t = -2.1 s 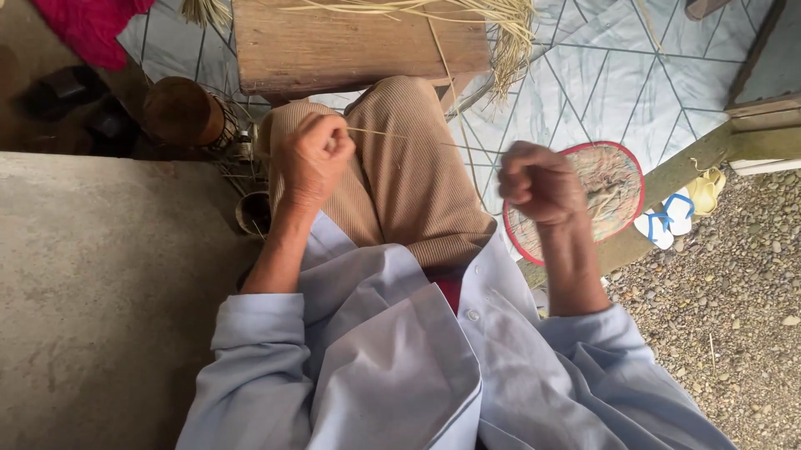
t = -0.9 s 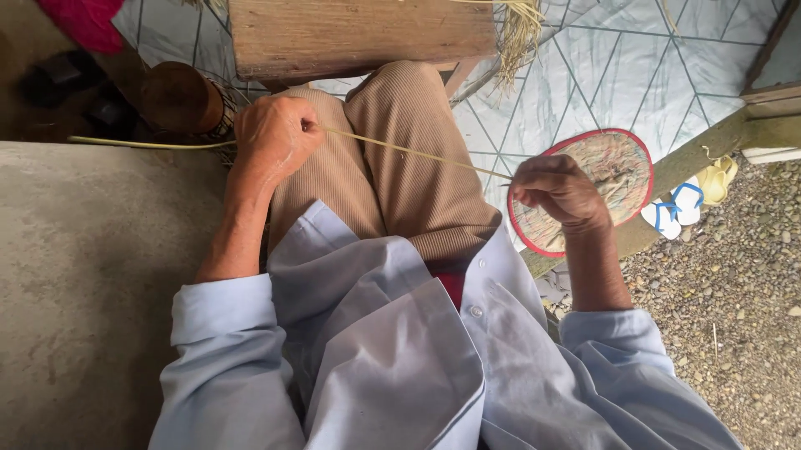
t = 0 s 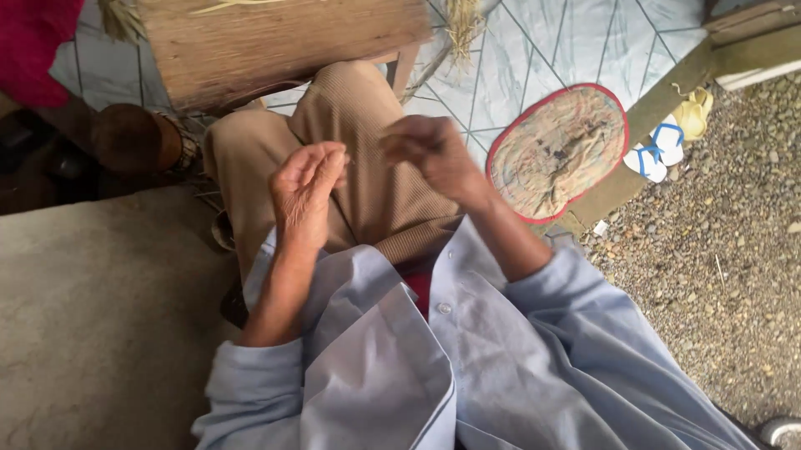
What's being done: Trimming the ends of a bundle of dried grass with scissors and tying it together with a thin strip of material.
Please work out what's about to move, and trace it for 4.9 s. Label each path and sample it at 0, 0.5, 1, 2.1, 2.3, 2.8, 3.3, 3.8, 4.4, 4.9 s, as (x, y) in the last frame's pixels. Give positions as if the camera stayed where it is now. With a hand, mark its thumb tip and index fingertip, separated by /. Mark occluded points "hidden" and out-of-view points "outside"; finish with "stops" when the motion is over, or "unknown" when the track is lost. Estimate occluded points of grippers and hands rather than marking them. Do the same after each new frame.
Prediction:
dried grass strand: (311, 147) (331, 140) (225, 162) (303, 168) (272, 167) (247, 169) (248, 158) (272, 134) (348, 161) (297, 121)
left hand: (333, 152)/(331, 146) (286, 141)/(276, 151) (24, 193)/(34, 194) (198, 108)/(205, 112) (126, 97)/(129, 101) (70, 96)/(72, 131) (50, 91)/(40, 132) unknown
right hand: (392, 146)/(385, 142) (394, 131)/(386, 129) (506, 120)/(500, 128) (396, 214)/(397, 214) (443, 238)/(445, 230) (449, 218)/(449, 221) (481, 211)/(471, 208) (454, 221)/(447, 217) (472, 199)/(468, 196) (476, 198)/(471, 201)

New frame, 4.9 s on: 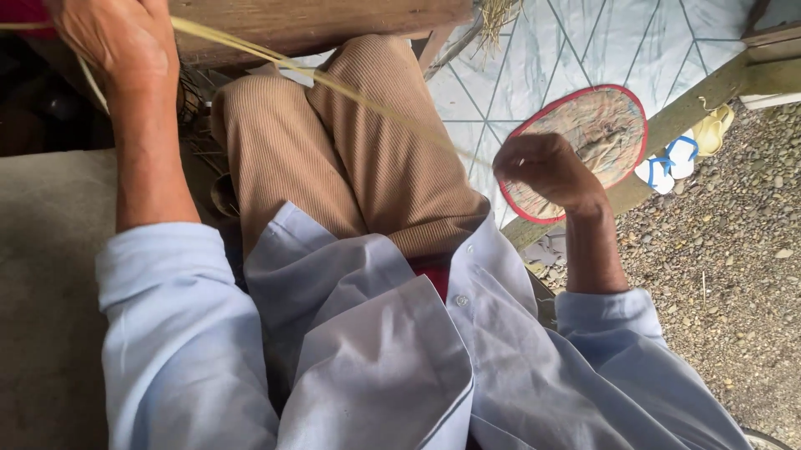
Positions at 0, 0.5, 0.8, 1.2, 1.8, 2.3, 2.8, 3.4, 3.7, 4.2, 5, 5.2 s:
dried grass strand: (319, 79) (324, 128) (326, 144) (322, 136) (324, 129) (308, 109) stops
dried grass strand: hidden hidden hidden hidden hidden (366, 71) (421, 143) (432, 139) (274, 165) (461, 84) hidden hidden
left hand: (255, 59)/(227, 72) (412, 165)/(393, 156) (418, 186)/(410, 179) (419, 183)/(411, 164) (419, 179)/(406, 157) (416, 154)/(420, 139) (391, 165)/(387, 171) (398, 152)/(394, 160) (365, 133)/(361, 142) (248, 121)/(248, 121) (312, 110)/(309, 122) (352, 129)/(385, 100)
right hand: (494, 189)/(488, 192) (463, 105)/(461, 94) (430, 10)/(425, 6) (403, 21)/(395, 4) (676, 5)/(678, 3) (429, 153)/(425, 153) (521, 101)/(512, 110) (500, 110)/(490, 76) (424, 153)/(414, 155) (602, 94)/(608, 89) (473, 114)/(473, 114) (461, 127)/(461, 127)

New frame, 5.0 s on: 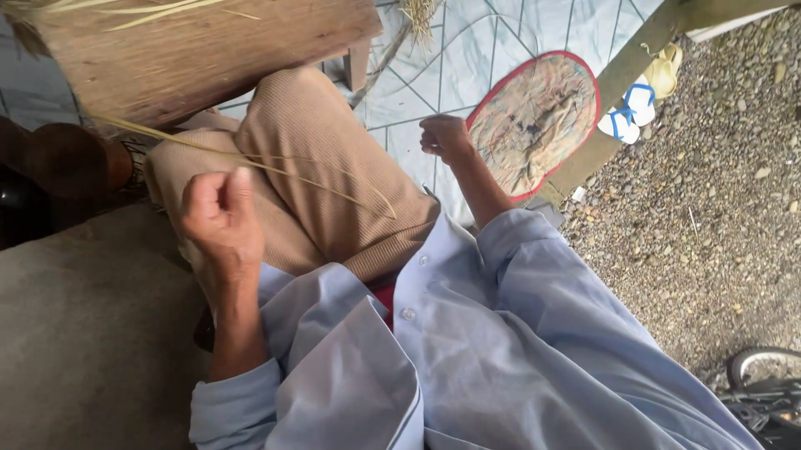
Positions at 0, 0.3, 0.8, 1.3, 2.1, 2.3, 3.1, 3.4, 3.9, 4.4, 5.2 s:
dried grass strand: hidden hidden hidden hidden hidden hidden (406, 132) (369, 193) (318, 191) (217, 113) (305, 199)
left hand: (241, 170)/(241, 182) (287, 177)/(310, 145) (312, 129)/(304, 100) (288, 136)/(276, 110) (288, 130)/(280, 103) (286, 133)/(285, 97) (385, 164)/(379, 155) (359, 190)/(353, 189) (279, 213)/(271, 228) (309, 201)/(291, 181) (304, 201)/(297, 206)
right hand: (422, 121)/(422, 120) (417, 133)/(418, 132) (411, 129)/(411, 125) (399, 125)/(400, 121) (409, 136)/(412, 130) (459, 158)/(457, 145) (427, 206)/(400, 145) (374, 208)/(366, 182) (407, 159)/(397, 159) (384, 180)/(378, 176) (380, 175)/(370, 174)

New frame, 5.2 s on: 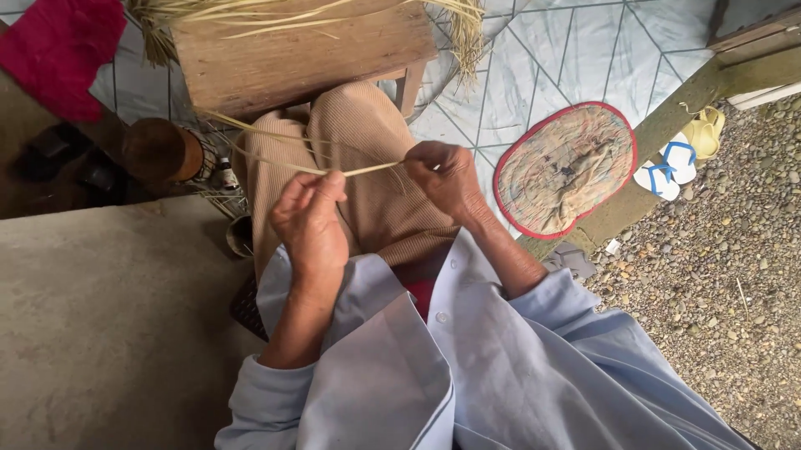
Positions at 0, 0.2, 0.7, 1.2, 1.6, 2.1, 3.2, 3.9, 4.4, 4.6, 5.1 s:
dried grass strand: (307, 139) (307, 139) (307, 139) (307, 139) (307, 139) (307, 139) (321, 159) (321, 117) (316, 108) (314, 104) (310, 95)
dried grass strand: (338, 174) (302, 165) (245, 166) (301, 164) (291, 161) (329, 170) (307, 174) (313, 165) (311, 128) (288, 56) (328, 145)
left hand: (338, 170)/(330, 175) (273, 168)/(260, 173) (76, 192)/(74, 200) (254, 160)/(242, 166) (248, 158)/(249, 161) (274, 151)/(273, 156) (276, 163)/(281, 171) (270, 159)/(269, 166) (258, 111)/(255, 115) (221, 83)/(213, 82) (316, 136)/(308, 142)
right hand: (411, 165)/(402, 162) (437, 152)/(429, 148) (496, 143)/(490, 140) (396, 149)/(394, 136) (427, 166)/(424, 162) (426, 178)/(420, 169) (426, 196)/(418, 176) (411, 106)/(406, 109) (393, 125)/(387, 130) (421, 93)/(418, 99) (393, 128)/(378, 115)

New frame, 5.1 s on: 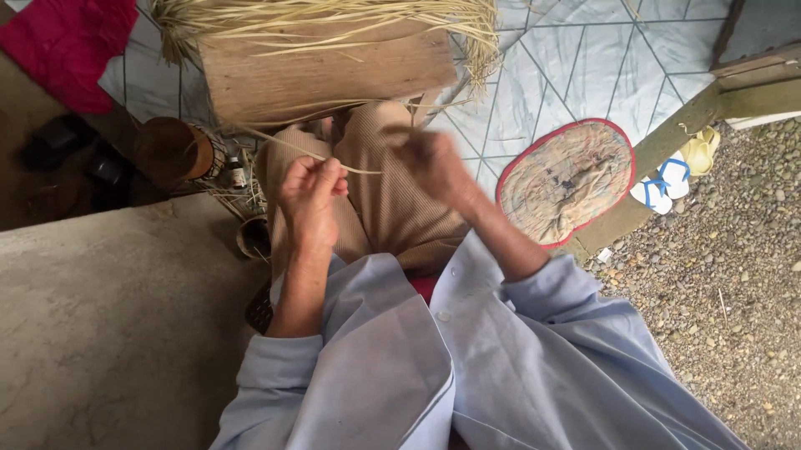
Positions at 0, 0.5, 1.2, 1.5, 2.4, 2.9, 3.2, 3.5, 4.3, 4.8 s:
dried grass strand: (344, 166) (328, 196) (305, 217) (303, 222) (333, 80) (361, 79) (349, 65) (340, 104) (352, 105) (319, 97)
left hand: (333, 158)/(325, 163) (367, 175)/(385, 184) (251, 122)/(247, 129) (243, 123)/(238, 128) (288, 112)/(277, 78) (325, 123)/(343, 81) (385, 152)/(379, 147) (343, 93)/(342, 94) (362, 123)/(353, 93) (363, 133)/(348, 100)
right hand: (407, 151)/(393, 138) (383, 220)/(382, 217) (453, 265)/(446, 270) (472, 285)/(457, 292) (452, 119)/(444, 108) (433, 129)/(428, 113) (437, 114)/(432, 111) (421, 125)/(421, 125) (427, 125)/(430, 123) (418, 72)/(415, 46)

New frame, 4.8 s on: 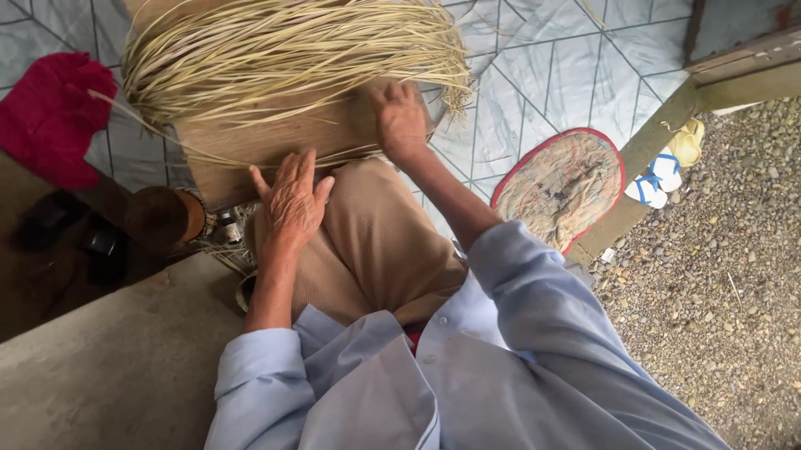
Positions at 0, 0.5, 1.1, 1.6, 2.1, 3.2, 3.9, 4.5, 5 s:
dried grass strand: hidden (324, 126) (325, 169) (189, 185) (214, 210) (315, 281) (261, 225) (201, 259) (241, 245)
left hand: (330, 181)/(310, 151) (322, 180)/(307, 151) (308, 170)/(304, 173) (116, 199)/(124, 204) (332, 198)/(327, 202) (354, 244)/(355, 233) (331, 221)/(329, 217) (271, 241)/(270, 237) (294, 230)/(294, 232)
right hand: (377, 112)/(370, 88) (334, 157)/(335, 156) (344, 167)/(350, 169) (448, 141)/(447, 144) (348, 207)/(347, 210) (367, 206)/(369, 218) (362, 211)/(369, 220) (429, 156)/(408, 153) (376, 221)/(376, 225)

